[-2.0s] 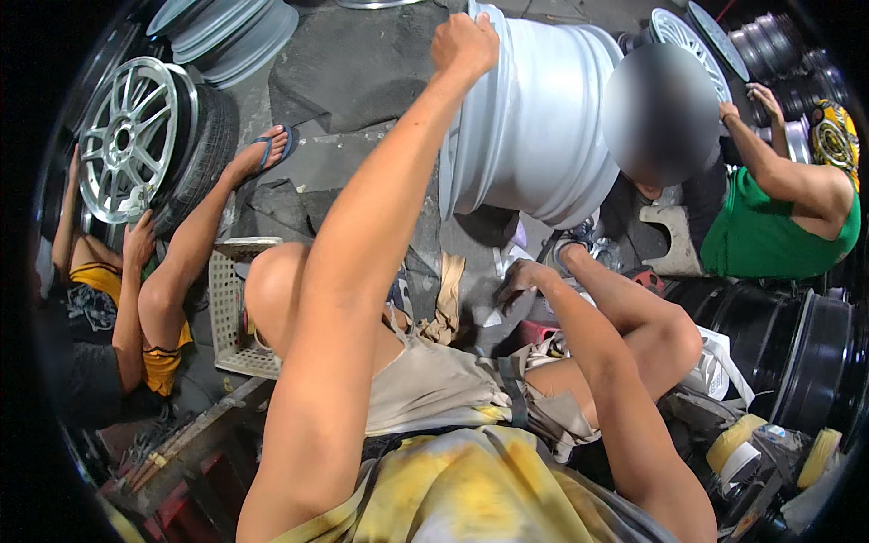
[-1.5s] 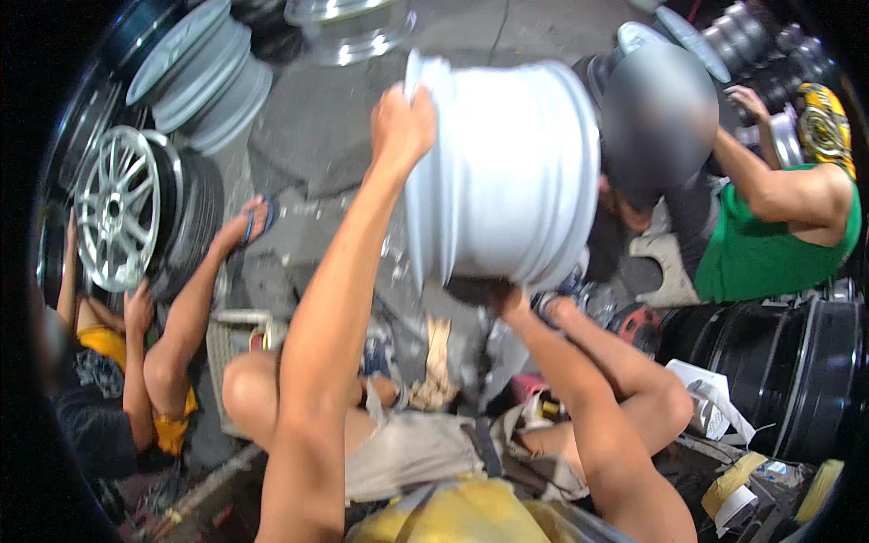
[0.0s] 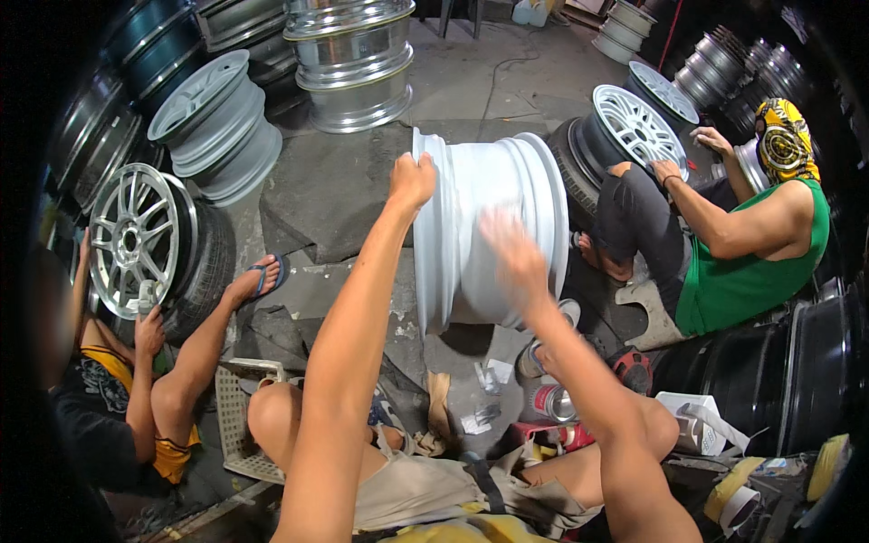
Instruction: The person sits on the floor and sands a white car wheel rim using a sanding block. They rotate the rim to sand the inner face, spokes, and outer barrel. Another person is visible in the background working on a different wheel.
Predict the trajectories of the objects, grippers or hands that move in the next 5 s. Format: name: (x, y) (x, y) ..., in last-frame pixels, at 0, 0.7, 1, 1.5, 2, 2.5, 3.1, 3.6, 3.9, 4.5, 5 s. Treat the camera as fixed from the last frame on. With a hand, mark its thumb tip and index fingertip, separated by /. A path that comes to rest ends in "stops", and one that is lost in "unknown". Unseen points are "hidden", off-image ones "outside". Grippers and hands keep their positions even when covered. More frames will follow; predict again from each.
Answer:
white car wheel rim: (489, 231) (500, 237) (495, 237) (496, 238) (509, 249) (508, 257) (506, 260) (493, 229) stops
small gray sandpaper piece: (502, 214) (565, 208) (552, 163) (521, 160) (450, 150) (434, 144) (448, 152) (470, 315) (433, 234) (463, 350) (462, 192)
left hand: (430, 154)/(422, 164) (438, 161)/(430, 175) (431, 166)/(423, 181) (424, 154)/(431, 172) (413, 197)/(423, 201) (407, 232)/(442, 233) (423, 220)/(441, 229) (418, 146)/(433, 161) (428, 152)/(452, 165) (430, 148)/(459, 162) (425, 142)/(430, 178)
right hand: (514, 247)/(494, 224) (568, 231)/(549, 211) (553, 193)/(538, 177) (531, 183)/(515, 170) (456, 171)/(441, 156) (445, 158)/(428, 148) (459, 169)/(442, 154) (478, 340)/(466, 314) (437, 258)/(419, 236) (478, 363)/(467, 344) (470, 219)/(453, 196)

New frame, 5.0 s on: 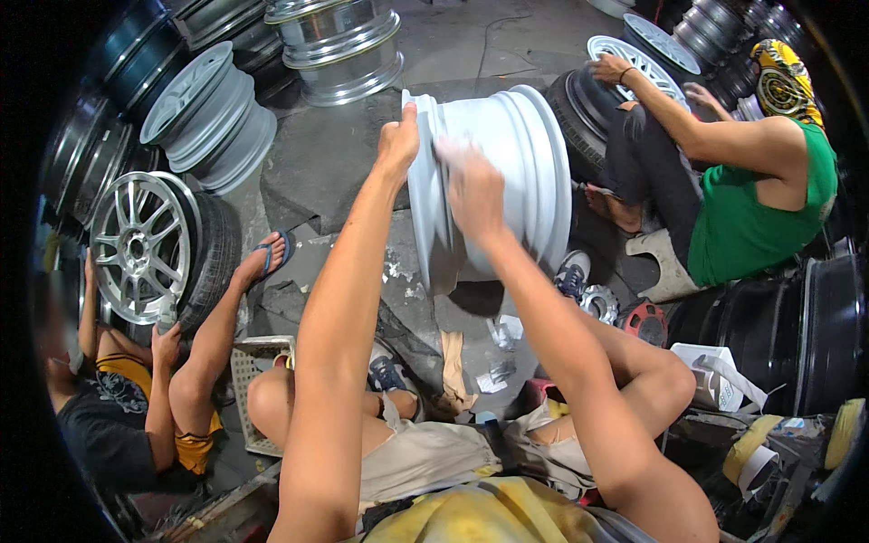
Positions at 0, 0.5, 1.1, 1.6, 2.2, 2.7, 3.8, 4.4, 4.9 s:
white car wheel rim: (487, 187) (485, 189) (492, 186) (492, 189) (496, 205) (499, 246) stops
small gray sandpaper piece: (448, 147) (485, 163) (514, 211) (528, 159) hidden hidden hidden hidden hidden
left hand: (408, 104)/(417, 138) (411, 107)/(418, 146) (420, 112)/(409, 132) (418, 114)/(409, 133) (424, 127)/(412, 145) (447, 257)/(437, 262) (463, 270)/(457, 237) (405, 202)/(394, 213) (368, 202)/(357, 223)
right hand: (460, 173)/(440, 151) (478, 194)/(454, 176) (514, 231)/(491, 214) (533, 186)/(511, 166) (527, 350)/(529, 344) (493, 359)/(491, 346) (511, 349)/(514, 347) (502, 341)/(514, 331) (496, 352)/(509, 334)

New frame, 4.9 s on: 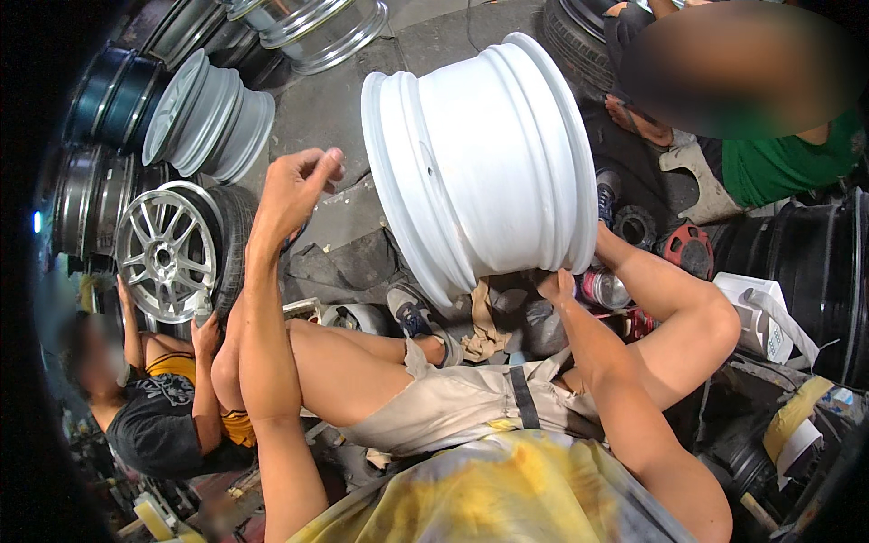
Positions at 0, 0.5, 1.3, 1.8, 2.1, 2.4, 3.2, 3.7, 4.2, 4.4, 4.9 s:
white car wheel rim: (481, 166) (481, 166) (481, 166) (481, 166) (481, 166) (481, 166) (511, 159) stops
small gray sandpaper piece: hidden (554, 271) (466, 336) (476, 260) (479, 248) (480, 260) (491, 183) (486, 166) (486, 159) (490, 172) (496, 176)
left hand: (337, 151)/(337, 175) (347, 202)/(339, 210) (404, 288)/(405, 281) (441, 257)/(438, 260) (443, 244)/(441, 246) (444, 249)/(449, 250) (400, 82)/(390, 90) (400, 81)/(398, 92) stops
right hand: (536, 285)/(547, 265) (556, 278)/(565, 270) (467, 345)/(463, 327) (476, 260)/(475, 247) (478, 245)/(478, 235) (488, 237)/(467, 240) (472, 173)/(502, 185) (468, 161)/(502, 178) (471, 160)/(509, 178) (472, 168)/(508, 186) (475, 170)/(509, 187)

